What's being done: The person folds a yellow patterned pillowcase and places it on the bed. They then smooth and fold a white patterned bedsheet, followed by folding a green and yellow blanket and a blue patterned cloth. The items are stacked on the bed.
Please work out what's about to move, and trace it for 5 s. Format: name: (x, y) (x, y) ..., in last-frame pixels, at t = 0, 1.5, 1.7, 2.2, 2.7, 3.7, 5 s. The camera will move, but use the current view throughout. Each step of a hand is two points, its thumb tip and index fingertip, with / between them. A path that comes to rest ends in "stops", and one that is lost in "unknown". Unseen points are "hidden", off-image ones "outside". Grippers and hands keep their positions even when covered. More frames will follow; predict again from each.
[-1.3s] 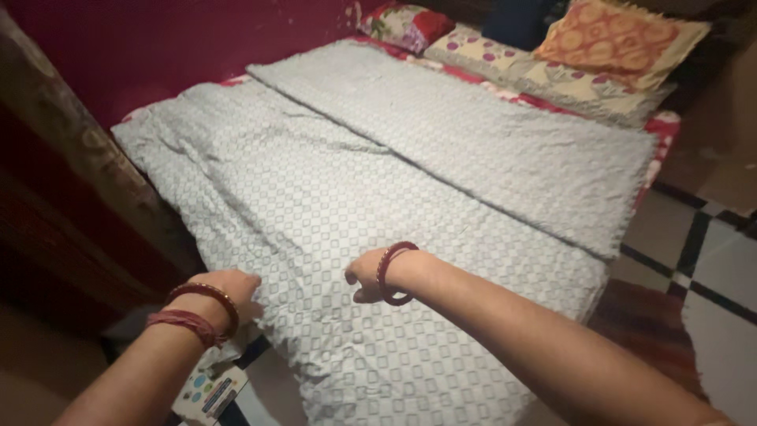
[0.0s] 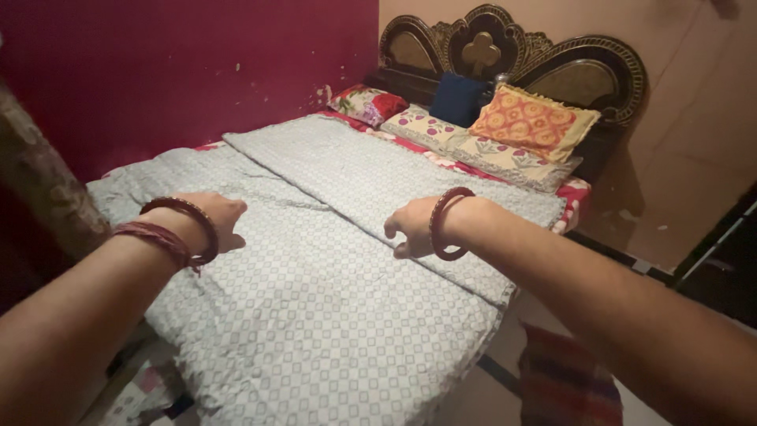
white bedsheet with square pattern: (343, 248) (343, 248) (343, 248) (343, 248) (343, 248) (343, 248) (493, 192)
left hand: (238, 242)/(230, 219) (407, 138)/(396, 130) (449, 124)/(438, 117) (513, 97)/(500, 91) (545, 70)/(541, 70) (531, 135)/(530, 114) (529, 212)/(525, 214)
right hand: (399, 258)/(393, 236) (513, 134)/(502, 126) (554, 125)/(541, 118) (613, 105)/(599, 102) (606, 85)/(602, 78) (576, 150)/(569, 150) (546, 204)/(545, 194)

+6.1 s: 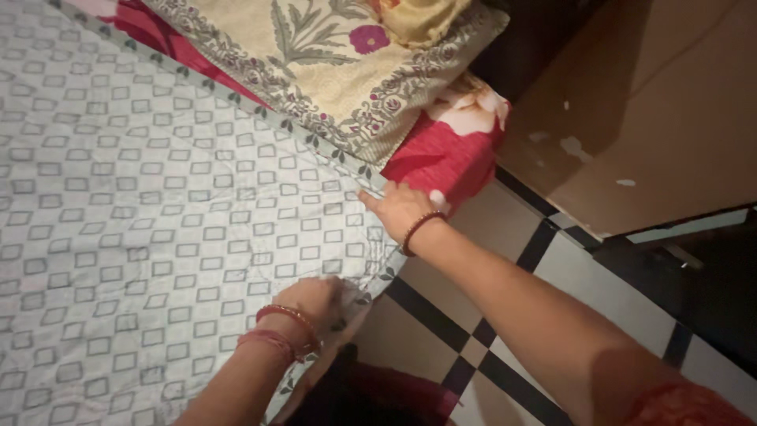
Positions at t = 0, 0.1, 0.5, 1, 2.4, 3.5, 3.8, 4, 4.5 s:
white bedsheet with square pattern: (154, 225) (144, 225) (110, 209) (53, 178) (1, 84) outside outside outside outside
left hand: (335, 306)/(332, 299) (324, 292)/(316, 285) (211, 273)/(197, 257) (123, 251)/(129, 220) (140, 136)/(104, 106) (109, 70)/(72, 51) (92, 34)/(49, 23) (97, 19)/(33, 17) (64, 24)/(37, 25)
right hand: (380, 204)/(360, 192) (375, 205)/(367, 195) (287, 217)/(285, 207) (173, 231)/(157, 192) (134, 85)/(137, 60) (148, 67)/(124, 42) (157, 78)/(134, 53) (160, 80)/(137, 55) (158, 73)/(135, 48)

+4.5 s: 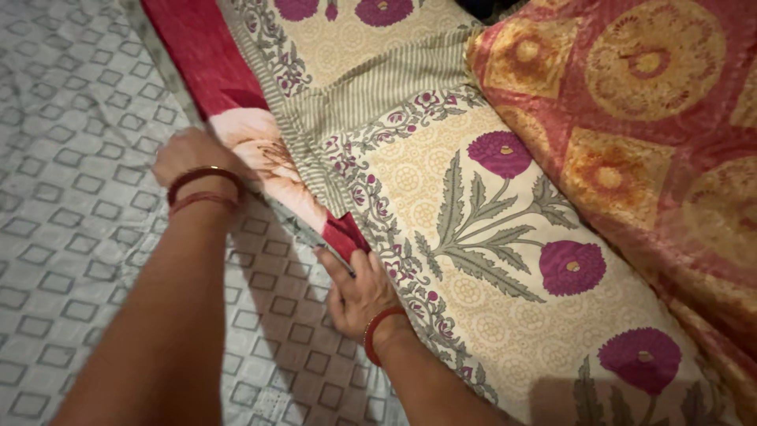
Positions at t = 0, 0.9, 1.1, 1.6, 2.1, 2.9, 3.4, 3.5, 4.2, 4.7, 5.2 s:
white bedsheet with square pattern: (101, 225) (135, 309) (158, 372) outside outside outside outside outside outside outside outside
left hand: (234, 154)/(203, 148) (325, 284)/(288, 234) (334, 355)/(297, 306) outside outside outside outside outside outside outside outside
right hand: (337, 287)/(319, 250) (335, 260)/(322, 222) (336, 281)/(330, 240) outside/(459, 397) outside outside outside outside outside outside outside

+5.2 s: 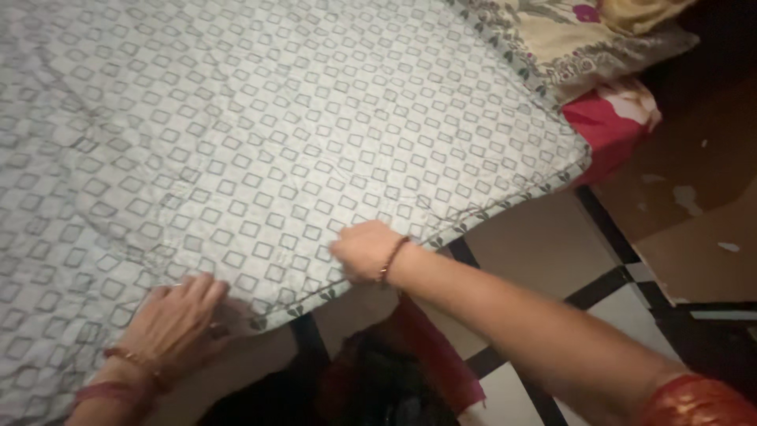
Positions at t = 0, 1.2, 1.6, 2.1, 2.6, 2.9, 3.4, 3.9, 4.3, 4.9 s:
white bedsheet with square pattern: (242, 148) (175, 124) (233, 98) (255, 92) (212, 4) outside outside (237, 9) (256, 18) outside
left hand: (224, 337)/(215, 289) (149, 266)/(138, 265) (213, 214)/(216, 184) (227, 215)/(215, 208) (253, 72)/(219, 65) (274, 56)/(245, 35) (275, 51)/(246, 24) (276, 49)/(250, 22) (271, 38)/(246, 11) outside
right hand: (351, 267)/(350, 259) (165, 257)/(179, 252) (251, 206)/(241, 164) (425, 106)/(445, 79) (261, 155)/(243, 130) (306, 80)/(303, 62) (274, 43)/(271, 14) (284, 14)/outside (323, 8)/outside (337, 24)/(343, 0)

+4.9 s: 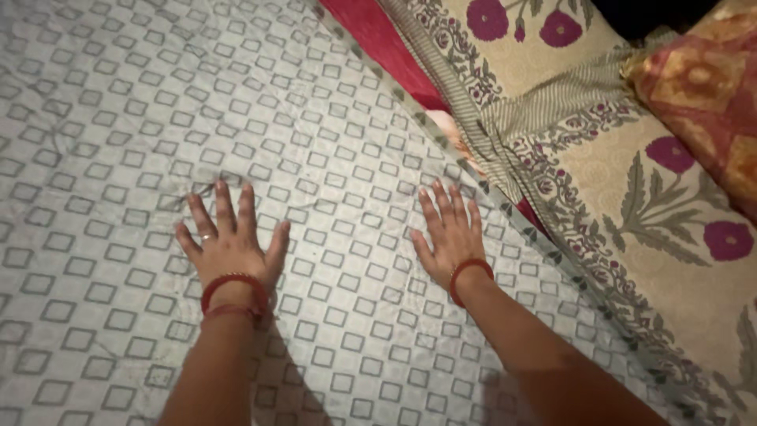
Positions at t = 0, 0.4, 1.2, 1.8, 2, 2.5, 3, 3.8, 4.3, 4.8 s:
white bedsheet with square pattern: (272, 219) (254, 197) (225, 142) (278, 154) (288, 154) (244, 140) (253, 152) (255, 112) (278, 125) (213, 94)
left hand: (284, 228)/(244, 186) (279, 221)/(239, 177) (286, 189)/(243, 162) (305, 175)/(251, 152) (311, 169)/(261, 141) (293, 191)/(266, 166) (271, 216)/(262, 199) (276, 136)/(224, 121) (279, 145)/(234, 121) (292, 150)/(245, 127)
right hand: (415, 235)/(423, 192) (415, 233)/(424, 187) (425, 147)/(431, 117) (413, 57)/(388, 42) (418, 65)/(395, 41) (295, 147)/(273, 131) (336, 94)/(323, 55) (371, 135)/(360, 92) (405, 163)/(390, 120) (415, 169)/(400, 122)

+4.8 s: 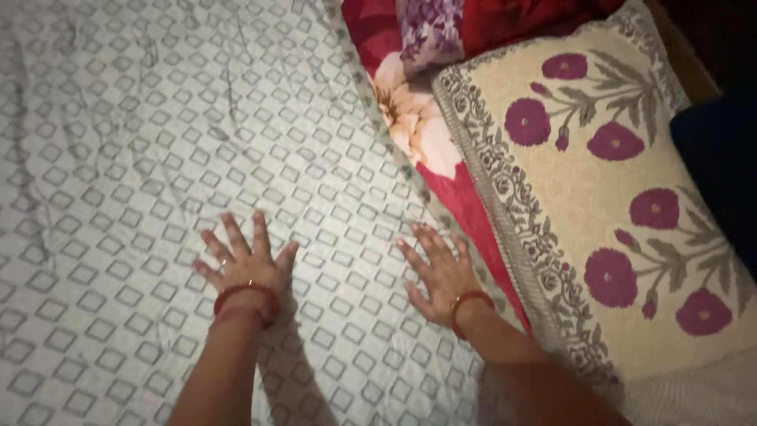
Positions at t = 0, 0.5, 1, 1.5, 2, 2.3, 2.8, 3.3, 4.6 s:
white bedsheet with square pattern: (225, 201) (238, 175) (241, 170) (237, 136) (222, 122) (209, 109) (171, 60) (183, 25) (217, 10)
left hand: (294, 243)/(256, 211) (296, 225)/(256, 195) (294, 228)/(253, 199) (312, 183)/(271, 148) (310, 175)/(272, 135) (297, 175)/(266, 138) (271, 120)/(219, 83) (277, 110)/(220, 63) (249, 61)/(221, 31)
right hand: (408, 285)/(402, 238) (377, 143)/(394, 113) (349, 122)/(354, 92) (410, 90)/(402, 66) (279, 163)/(266, 133) (308, 127)/(307, 89) (318, 117)/(320, 78) (326, 120)/(325, 81) outside

